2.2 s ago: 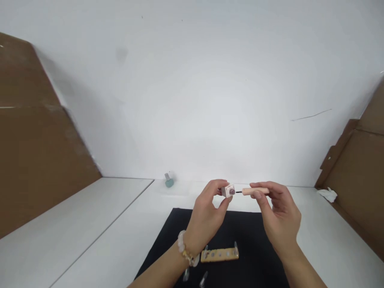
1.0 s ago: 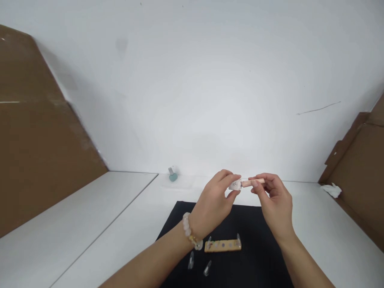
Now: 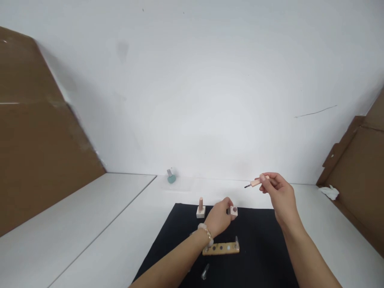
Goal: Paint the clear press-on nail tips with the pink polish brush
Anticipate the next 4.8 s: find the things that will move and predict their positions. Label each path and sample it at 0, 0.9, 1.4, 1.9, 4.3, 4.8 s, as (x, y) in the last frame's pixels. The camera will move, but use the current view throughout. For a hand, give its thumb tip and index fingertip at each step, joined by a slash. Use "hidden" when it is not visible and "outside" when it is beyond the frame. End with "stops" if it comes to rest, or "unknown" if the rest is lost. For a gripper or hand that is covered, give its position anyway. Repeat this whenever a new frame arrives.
pink polish brush cap: (258, 181) (258, 181) (259, 181) (256, 192) (237, 204) (234, 213)
clear nail tip on a small holder: (188, 265) (188, 265) (187, 253) (230, 217) hidden hidden
left hand: (237, 209)/(235, 205) (173, 277)/(176, 276) (191, 252)/(191, 257) (238, 218)/(234, 218) unknown
right hand: (260, 174)/(261, 177) (260, 174)/(262, 176) (263, 172)/(264, 175) (258, 179)/(256, 178) (235, 198)/(236, 201) (231, 202)/(234, 205)

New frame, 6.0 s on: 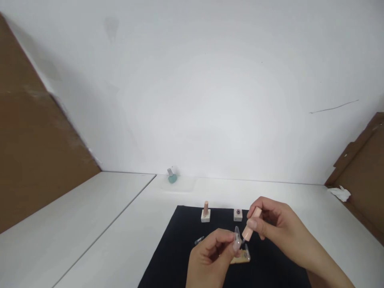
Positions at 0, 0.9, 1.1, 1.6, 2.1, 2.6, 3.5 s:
pink polish brush cap: (251, 225) (257, 212) (259, 223) (254, 225) (259, 211) (258, 218) (257, 227)
clear nail tip on a small holder: (237, 239) (244, 247) (245, 248) stops
left hand: (242, 241)/(237, 246) (242, 248)/(246, 255) (241, 247)/(248, 254) (243, 249)/(252, 256) (243, 247)/(251, 254) (242, 246)/(249, 255) (241, 247)/(249, 258)
right hand: (245, 215)/(250, 222) (249, 204)/(257, 217) (248, 213)/(258, 226) (247, 215)/(256, 230) (251, 207)/(258, 222) (248, 215)/(258, 229) (246, 224)/(259, 234)

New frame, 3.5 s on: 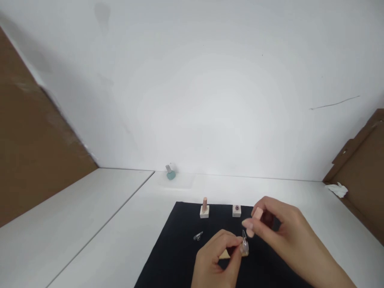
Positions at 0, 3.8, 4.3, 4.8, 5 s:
pink polish brush cap: (254, 223) (285, 194) (300, 197) (299, 193) (303, 195)
clear nail tip on a small holder: (244, 244) hidden hidden outside outside
right hand: (243, 220)/(256, 230) (280, 185)/(281, 198) (298, 186)/(300, 197) (296, 184)/(298, 196) (304, 185)/(302, 192)

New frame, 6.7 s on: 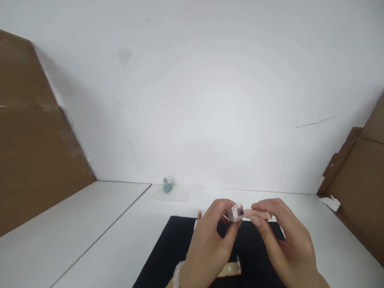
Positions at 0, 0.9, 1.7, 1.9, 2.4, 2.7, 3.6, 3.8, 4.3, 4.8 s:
pink polish brush cap: (256, 214) (254, 208) (253, 211) (252, 209) (252, 210) (251, 209) (265, 198) (273, 195) (264, 210) (253, 214)
square pale pink polish bottle: (236, 213) (239, 224) (236, 226) (235, 220) (237, 225) (237, 224) (235, 221) (233, 217) (234, 207) (235, 207)
left hand: (235, 218)/(240, 210) (243, 222)/(233, 210) (244, 222)/(240, 223) (242, 225)/(237, 217) (245, 223)/(239, 224) (244, 220)/(239, 224) (241, 221)/(234, 219) (237, 225)/(231, 216) (231, 209)/(233, 202) (232, 213)/(236, 203)
right hand: (257, 215)/(252, 213) (253, 202)/(251, 201) (251, 204)/(249, 209) (250, 201)/(249, 210) (250, 201)/(250, 212) (248, 201)/(249, 211) (263, 189)/(263, 198) (272, 185)/(270, 197) (265, 205)/(262, 205) (252, 215)/(246, 211)

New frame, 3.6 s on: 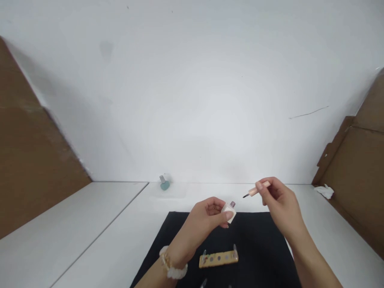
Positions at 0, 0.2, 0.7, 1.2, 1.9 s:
pink polish brush cap: (258, 189) (266, 186) (256, 200) (245, 204) (271, 181)
square pale pink polish bottle: (229, 212) (228, 209) (228, 199) (229, 199) (235, 217)
left hand: (235, 212)/(229, 210) (232, 216)/(226, 208) (225, 201)/(226, 194) (226, 205)/(229, 195) (233, 222)/(234, 216)
right hand: (256, 180)/(256, 189) (265, 176)/(263, 187) (257, 195)/(255, 195) (244, 205)/(238, 201) (270, 175)/(269, 181)

